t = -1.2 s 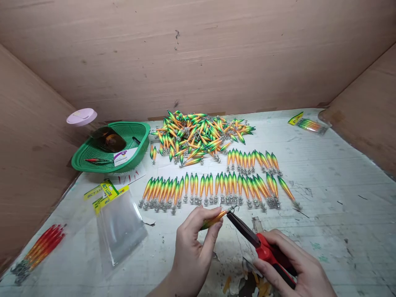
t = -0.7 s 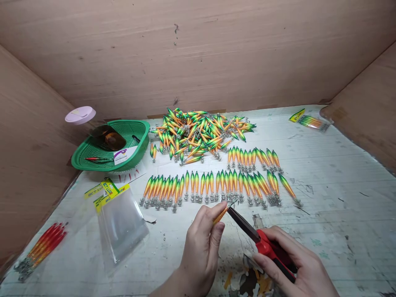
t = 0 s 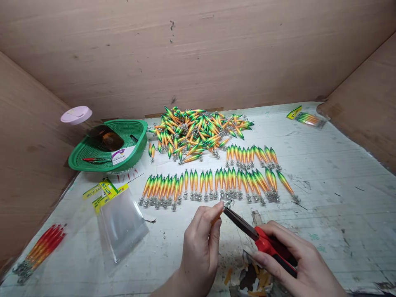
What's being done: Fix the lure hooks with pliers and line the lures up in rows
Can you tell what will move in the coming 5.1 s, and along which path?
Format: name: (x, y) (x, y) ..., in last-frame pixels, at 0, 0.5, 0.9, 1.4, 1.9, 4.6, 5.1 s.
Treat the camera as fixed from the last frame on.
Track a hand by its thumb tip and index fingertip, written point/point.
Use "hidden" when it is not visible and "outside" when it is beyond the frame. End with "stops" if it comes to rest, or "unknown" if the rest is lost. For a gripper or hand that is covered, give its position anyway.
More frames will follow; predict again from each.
left hand: (216, 223)/(227, 206) (215, 228)/(226, 207) (217, 229)/(228, 207) (213, 227)/(221, 210) (213, 232)/(222, 212) (195, 150)/(193, 148) (199, 164)/(202, 161)
right hand: (251, 249)/(253, 246) (255, 250)/(257, 252) (257, 248)/(263, 256) (250, 248)/(254, 254) (252, 250)/(264, 262) unknown

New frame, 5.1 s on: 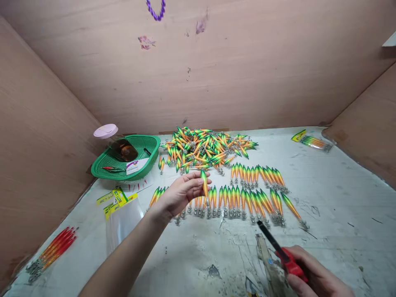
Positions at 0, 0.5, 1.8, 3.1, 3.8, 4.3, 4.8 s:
green and orange squid lure: (204, 184) (222, 216) (226, 229) (219, 225) (221, 231) (222, 227) (223, 229)
left hand: (205, 180)/(207, 177) (227, 212)/(229, 201) (237, 225)/(231, 218) (228, 227)/(233, 212) (235, 234)/(232, 223) (236, 228)/(230, 220) (237, 232)/(230, 221)

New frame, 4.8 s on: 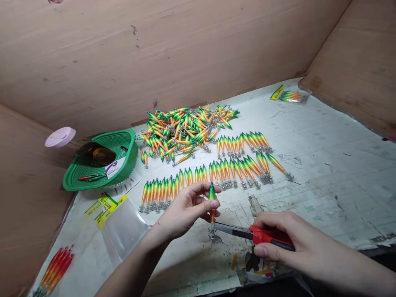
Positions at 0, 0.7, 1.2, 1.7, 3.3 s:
green and orange squid lure: (213, 204) (215, 204) (215, 204) (216, 205) (199, 223)
left hand: (225, 203)/(219, 194) (227, 202)/(220, 195) (228, 203)/(219, 194) (228, 203)/(220, 195) (202, 219)/(210, 209)

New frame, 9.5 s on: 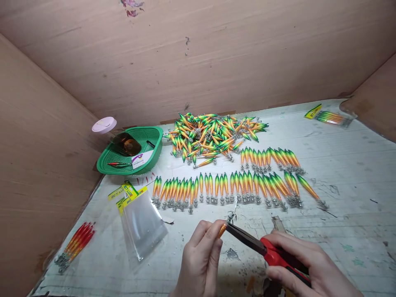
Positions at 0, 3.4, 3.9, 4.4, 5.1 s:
red-handled pliers: (266, 250) hidden hidden (259, 242) (262, 248)
green and orange squid lure: hidden hidden (209, 222) (217, 226) (213, 232)
left hand: (215, 240)/(228, 221) (175, 156)/(171, 158) (210, 221)/(214, 228) (221, 227)/(221, 234) (217, 230)/(222, 217)

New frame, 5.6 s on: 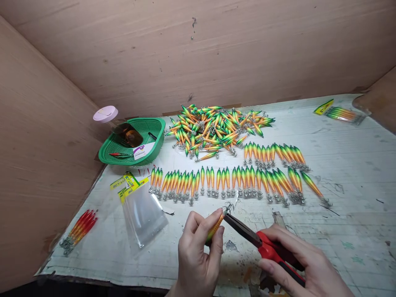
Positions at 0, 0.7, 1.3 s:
left hand: (218, 227)/(222, 210) (221, 227)/(231, 216) (218, 228)/(230, 223)
right hand: (257, 255)/(258, 254) (266, 258)/(270, 265) (264, 258)/(270, 261)

